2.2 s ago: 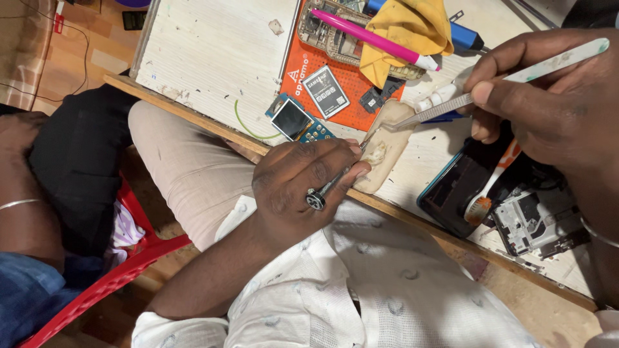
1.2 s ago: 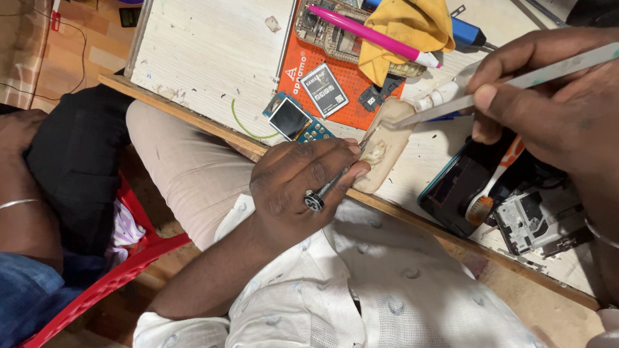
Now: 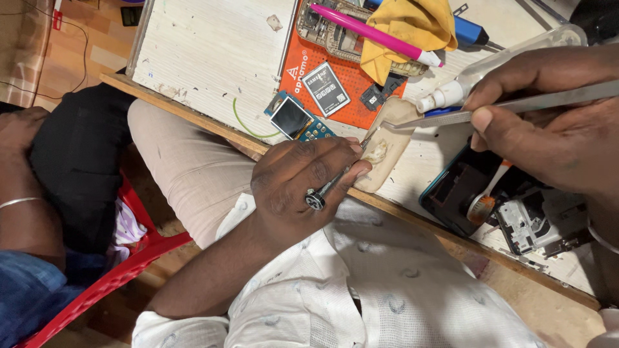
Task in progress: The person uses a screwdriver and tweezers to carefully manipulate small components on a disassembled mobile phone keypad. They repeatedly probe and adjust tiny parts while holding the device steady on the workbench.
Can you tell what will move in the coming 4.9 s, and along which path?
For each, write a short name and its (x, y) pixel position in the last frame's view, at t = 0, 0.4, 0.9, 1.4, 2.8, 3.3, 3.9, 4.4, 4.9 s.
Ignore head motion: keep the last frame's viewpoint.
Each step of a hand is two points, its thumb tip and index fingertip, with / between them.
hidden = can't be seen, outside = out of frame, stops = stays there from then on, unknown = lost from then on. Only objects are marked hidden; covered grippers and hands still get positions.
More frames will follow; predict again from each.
metal precision screwdriver: (340, 174) (341, 175) (341, 173) (340, 173) (340, 173) (340, 173) (343, 175) (331, 183) (274, 213)
bent-tip steel tweezers: (513, 106) (519, 111) (519, 130) (502, 140) (502, 142) (501, 139) (520, 101) (513, 99) (484, 106)
left hand: (364, 166)/(357, 152) (363, 166)/(356, 151) (363, 165)/(357, 151) (364, 165)/(356, 152) (364, 163)/(356, 150) (362, 164)/(356, 151) (363, 171)/(360, 156) (358, 180)/(350, 166) (297, 211)/(289, 202)
right hand: (480, 102)/(476, 101) (474, 115)/(480, 102) (494, 140)/(486, 128) (491, 153)/(477, 141) (487, 159)/(475, 144) (489, 155)/(481, 140) (506, 108)/(516, 94) (508, 106)/(517, 92) (503, 117)/(508, 94)

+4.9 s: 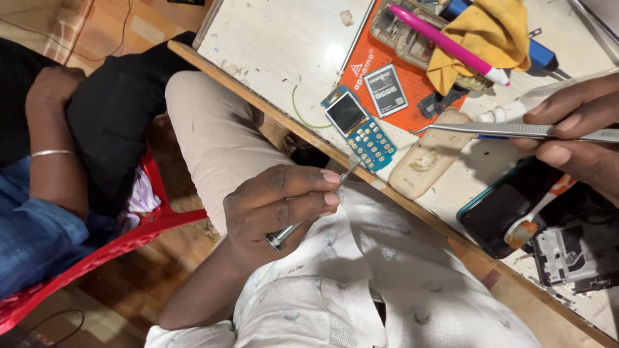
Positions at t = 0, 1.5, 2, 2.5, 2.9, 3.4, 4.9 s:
metal precision screwdriver: (315, 204) (310, 184) (308, 185) (296, 183) stops
bent-tip steel tweezers: (537, 131) (462, 156) (465, 154) (465, 152) (459, 156) (465, 153) (457, 153)
left hand: (337, 205)/(334, 195) (318, 187)/(327, 189) (316, 188)/(324, 189) (311, 187)/(315, 184) stops
right hand: (556, 145)/(566, 123) (467, 159)/(463, 143) (472, 159)/(467, 142) (469, 160)/(465, 141) (467, 162)/(459, 145) (467, 158)/(463, 140) (463, 159)/(456, 141)

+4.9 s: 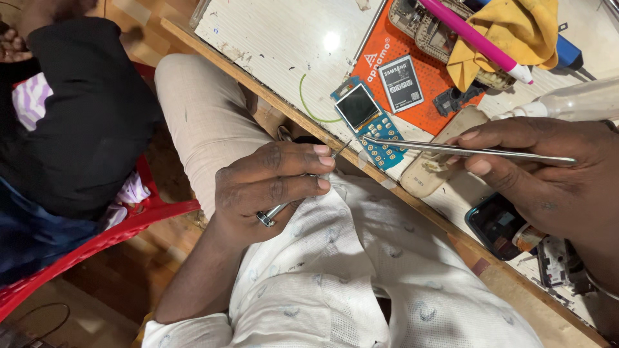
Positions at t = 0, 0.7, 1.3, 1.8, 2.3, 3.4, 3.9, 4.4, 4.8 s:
metal precision screwdriver: (306, 181) (313, 180) (316, 178) (310, 178) (304, 178) (316, 180) (316, 180) (312, 184) (279, 186)
bent-tip steel tweezers: (468, 152) (468, 151) (471, 151) (473, 152) (471, 150) (472, 151) (473, 153) (474, 152) (505, 147)
left hand: (321, 186)/(325, 184) (323, 184)/(332, 184) (322, 181)/(335, 182) (324, 183)/(329, 180) (322, 184)/(324, 179) (324, 182)/(336, 182) (323, 182)/(337, 182) (323, 186)/(330, 185) (300, 190)/(300, 183)
right hand: (475, 159)/(468, 139) (476, 161)/(469, 140) (477, 158)/(471, 140) (478, 159)/(472, 141) (477, 158)/(469, 140) (476, 157)/(471, 139) (477, 156)/(474, 140) (477, 155)/(472, 139) (520, 153)/(507, 132)

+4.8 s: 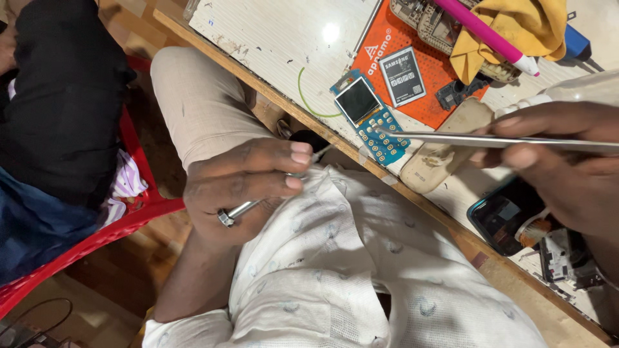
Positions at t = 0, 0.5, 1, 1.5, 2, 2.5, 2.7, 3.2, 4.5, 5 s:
metal precision screwdriver: (278, 184) (386, 209) (376, 198) (374, 194) (372, 212) (377, 209) (378, 206) (408, 210) (414, 194) (420, 172)
bent-tip steel tweezers: (508, 141) (611, 103) (557, 179) (593, 150) (481, 123) (520, 138) (532, 136) outside (504, 136) (521, 121)
beige phone back cover: (446, 146) (446, 146) (446, 146) (448, 123) (451, 126) (468, 160) (475, 157) stops
left hand: (299, 187)/(298, 181) (397, 221)/(413, 202) (387, 202)/(400, 194) (387, 199)/(398, 191) (385, 227)/(392, 216) (391, 225)/(398, 214) (387, 218)/(400, 209) (423, 225)/(435, 209) (435, 203)/(440, 189) (449, 185)/(444, 179)
right hand: (524, 147)/(510, 125) outside (542, 188)/(541, 169) (609, 157)/(604, 135) (494, 174)/(479, 155) (505, 179)/(511, 164) (531, 171)/(533, 145) outside (480, 152)/(481, 138) (495, 139)/(486, 130)

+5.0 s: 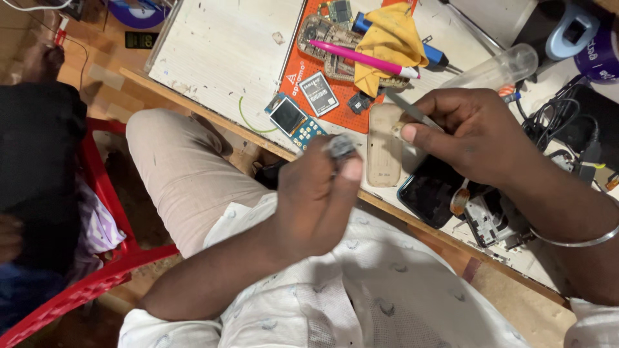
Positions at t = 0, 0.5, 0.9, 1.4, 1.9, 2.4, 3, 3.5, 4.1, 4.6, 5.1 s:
metal precision screwdriver: (339, 159) (392, 147) (390, 151) (309, 155) (294, 165) (294, 165) (313, 169) (328, 167) (308, 159) stops
bent-tip steel tweezers: (424, 118) (429, 124) (427, 124) (417, 143) (417, 143) (419, 140) (421, 152) (429, 141) (473, 134) (454, 155) (448, 159)
left hand: (362, 166)/(359, 163) (390, 155)/(394, 129) (388, 159)/(392, 135) (325, 153)/(323, 146) (311, 159)/(310, 151) (311, 161)/(312, 151) (328, 170)/(328, 157) (341, 168)/(341, 160) (334, 156)/(339, 163) (335, 154)/(337, 166) (335, 155)/(331, 170)
right hand: (408, 134)/(403, 130) (416, 147)/(406, 136) (412, 145)/(404, 136) (408, 153)/(397, 138) (401, 155)/(406, 141) (408, 155)/(411, 141) (415, 160)/(395, 145) (409, 148)/(411, 137) (465, 137)/(446, 127) (432, 169)/(419, 159) (435, 170)/(421, 168)

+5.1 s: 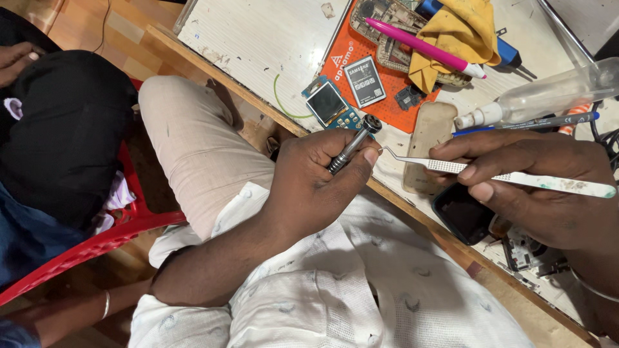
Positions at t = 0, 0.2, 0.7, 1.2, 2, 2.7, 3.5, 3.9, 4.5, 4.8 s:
metal precision screwdriver: (345, 155) (345, 155) (317, 125) (253, 145) (292, 155) (298, 156) (294, 154) (289, 156) (291, 160) (295, 164)
bent-tip steel tweezers: (498, 175) (497, 174) (502, 169) (484, 171) (458, 174) (448, 174) (453, 174) (464, 168) (464, 159) (459, 160)
left hand: (373, 154)/(365, 168) (372, 153)/(367, 167) (329, 135)/(348, 140) (233, 142)/(263, 139) (316, 169)/(306, 146) (322, 163)/(310, 144) (316, 158)/(303, 141) (313, 161)/(298, 144) (316, 161)/(299, 146) (319, 163)/(302, 150)
right hand: (480, 183)/(464, 180) (478, 182)/(462, 180) (482, 177)/(467, 173) (461, 180)/(450, 172) (441, 185)/(432, 174) (432, 183)/(422, 174) (435, 181)/(424, 173) (438, 172)/(433, 155) (448, 166)/(443, 155) (445, 167)/(439, 148)

